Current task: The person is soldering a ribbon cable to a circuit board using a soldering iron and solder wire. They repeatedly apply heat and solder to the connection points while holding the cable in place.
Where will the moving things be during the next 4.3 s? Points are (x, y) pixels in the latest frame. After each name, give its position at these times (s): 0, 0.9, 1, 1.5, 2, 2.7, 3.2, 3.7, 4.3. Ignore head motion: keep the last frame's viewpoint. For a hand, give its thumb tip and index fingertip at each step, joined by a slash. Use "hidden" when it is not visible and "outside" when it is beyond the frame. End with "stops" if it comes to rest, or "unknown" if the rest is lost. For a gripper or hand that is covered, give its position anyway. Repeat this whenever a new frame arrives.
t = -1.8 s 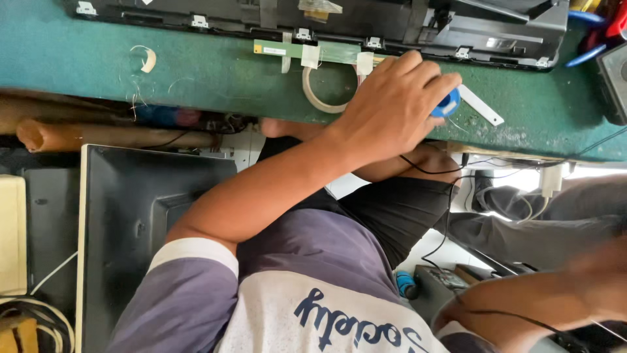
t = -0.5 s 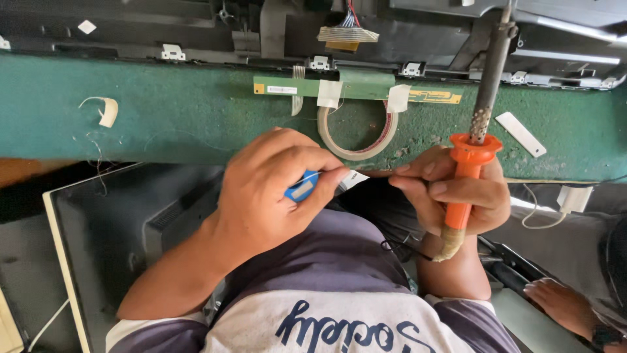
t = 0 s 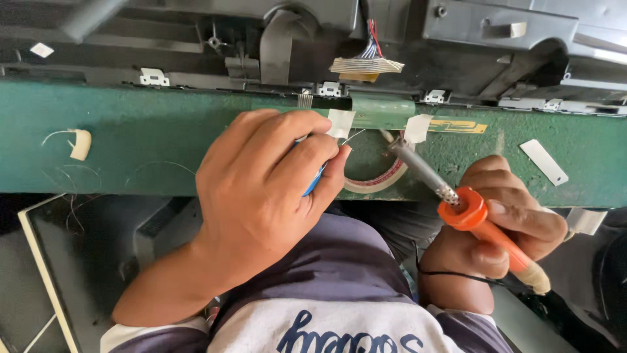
blue spool of solder wire: (313, 180) (290, 160) (291, 161) (292, 162) (295, 163) (286, 171) (293, 172) (316, 138) (311, 134)
orange-handled soldering iron: (462, 209) (455, 199) (454, 199) (453, 201) (454, 203) (481, 260) (482, 237) (465, 192) (452, 189)
left hand: (337, 134)/(323, 155) (346, 148)/(328, 156) (344, 148)/(329, 154) (343, 149)/(330, 155) (347, 149)/(332, 156) (342, 160)/(326, 159) (344, 158)/(325, 164) (344, 135)/(327, 146) (346, 129)/(329, 139)
right hand: (499, 255)/(502, 216) (472, 215)/(486, 209) (471, 214)/(489, 209) (470, 215)/(481, 210) (469, 215)/(474, 209) (536, 332)/(517, 273) (501, 284)/(512, 247) (461, 208)/(478, 203) (456, 207)/(478, 197)

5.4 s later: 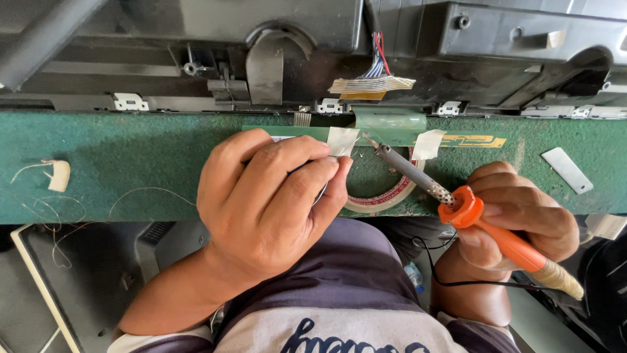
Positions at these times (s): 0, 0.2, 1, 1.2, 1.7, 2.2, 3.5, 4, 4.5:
blue spool of solder wire: (304, 167) (305, 167) (315, 195) (301, 199) (96, 208) (93, 185) (101, 193) stops
orange-handled soldering iron: (461, 208) (460, 206) (471, 217) (467, 239) (477, 272) (428, 267) (320, 333) (391, 320) (480, 286)
left hand: (343, 158)/(328, 167) (344, 158)/(326, 166) (344, 163)/(325, 171) (339, 173)/(318, 182) (156, 218)/(33, 218) (158, 215)/(30, 230) (152, 319)/(147, 309) outside unknown
right hand: (461, 232)/(481, 212) (461, 229)/(484, 212) (483, 237)/(506, 225) (467, 266)/(490, 246) (488, 294)/(508, 286) (452, 275)/(446, 270) outside/(329, 347) (401, 338)/(409, 325) (501, 315)/(506, 298)

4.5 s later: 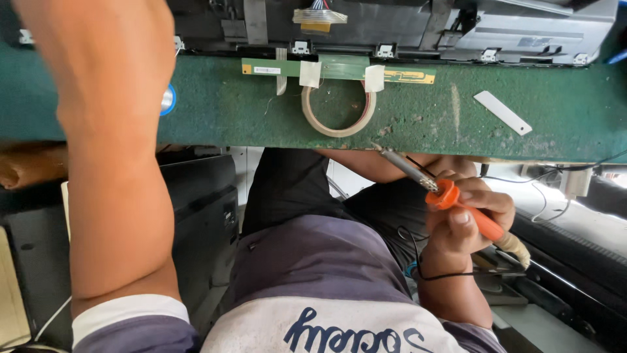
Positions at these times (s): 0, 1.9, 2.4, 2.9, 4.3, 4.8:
orange-handled soldering iron: (443, 194) (446, 131) (467, 156) (437, 118) outside hidden
black magnifying glass: hidden (346, 95) (351, 96) (351, 101) outside outside
right hand: (462, 212)/(467, 203) (439, 121)/(459, 120) (466, 173)/(476, 153) (433, 98)/(441, 107) outside unknown

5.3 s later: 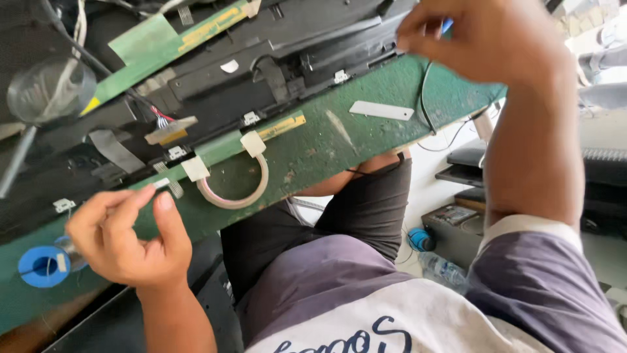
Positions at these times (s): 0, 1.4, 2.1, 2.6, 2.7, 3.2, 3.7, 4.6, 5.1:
silver cutter blade: (382, 111) (392, 103) (429, 89) (358, 114) (341, 121) (229, 160) (229, 161) (221, 157) (222, 158)
left hand: (156, 193)/(147, 187) (166, 174)/(165, 178) (193, 172)/(176, 160) (187, 165)/(181, 165) (181, 163)/(180, 166) (170, 161)/(177, 160) (163, 157)/(176, 159) (168, 159)/(179, 163) (161, 161)/(178, 163)
right hand: (400, 73)/(397, 67) (399, 113)/(391, 92) (458, 110)/(457, 116) (416, 138)/(431, 126) (382, 133)/(386, 118) (236, 161)/(238, 155) (235, 157)/(233, 152) (230, 156)/(231, 152) (230, 157)/(230, 152)

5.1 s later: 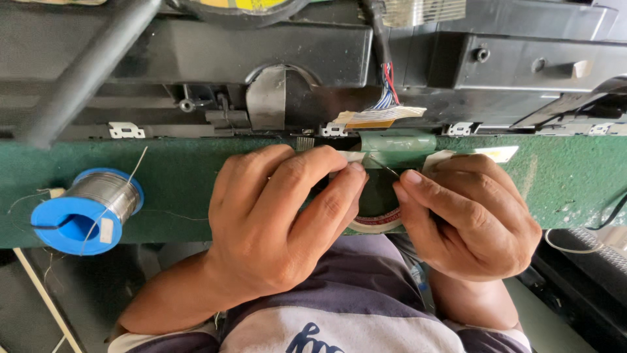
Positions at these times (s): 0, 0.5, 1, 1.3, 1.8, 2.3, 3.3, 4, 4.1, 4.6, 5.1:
silver cutter blade: (387, 169) (387, 169) (385, 168) (384, 167) (383, 165) (385, 167) (391, 177) (389, 174) (384, 173) (385, 178) (449, 201)
left hand: (345, 170)/(355, 173) (348, 170)/(356, 176) (340, 166)/(355, 177) (345, 169)/(355, 177) (343, 172)/(355, 176) (343, 171)/(355, 177) (353, 178)/(352, 185) (352, 180)/(351, 186) (352, 181)/(351, 186) (355, 184)/(352, 186) (364, 213)/(357, 218)
right hand: (402, 177)/(414, 177) (403, 177)/(413, 180) (401, 176)/(409, 181) (402, 177)/(406, 179) (401, 176)/(405, 178) (403, 175)/(407, 178) (406, 185)/(414, 190) (403, 186)/(410, 189) (402, 182)/(407, 189) (404, 186)/(411, 194) (472, 206)/(479, 209)

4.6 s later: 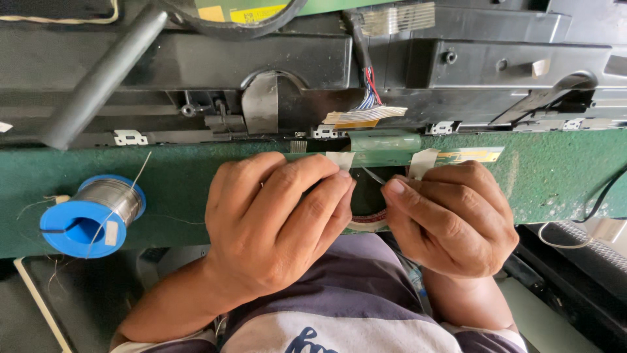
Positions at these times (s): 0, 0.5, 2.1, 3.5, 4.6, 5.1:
blue spool of solder wire: (92, 217) (92, 217) (92, 217) outside (295, 216) (312, 208)
orange-handled soldering iron: hidden hidden hidden (495, 173) (554, 256) (508, 227)
silver cutter blade: (374, 176) (433, 191) (523, 200) (523, 200) (523, 200) hidden
left hand: (345, 178)/(342, 181) (354, 205)/(347, 211) (336, 273)/(317, 198) outside (373, 237)/(347, 253) (375, 186)/(357, 201)
right hand: (393, 181)/(399, 188) (457, 199)/(464, 201) unknown

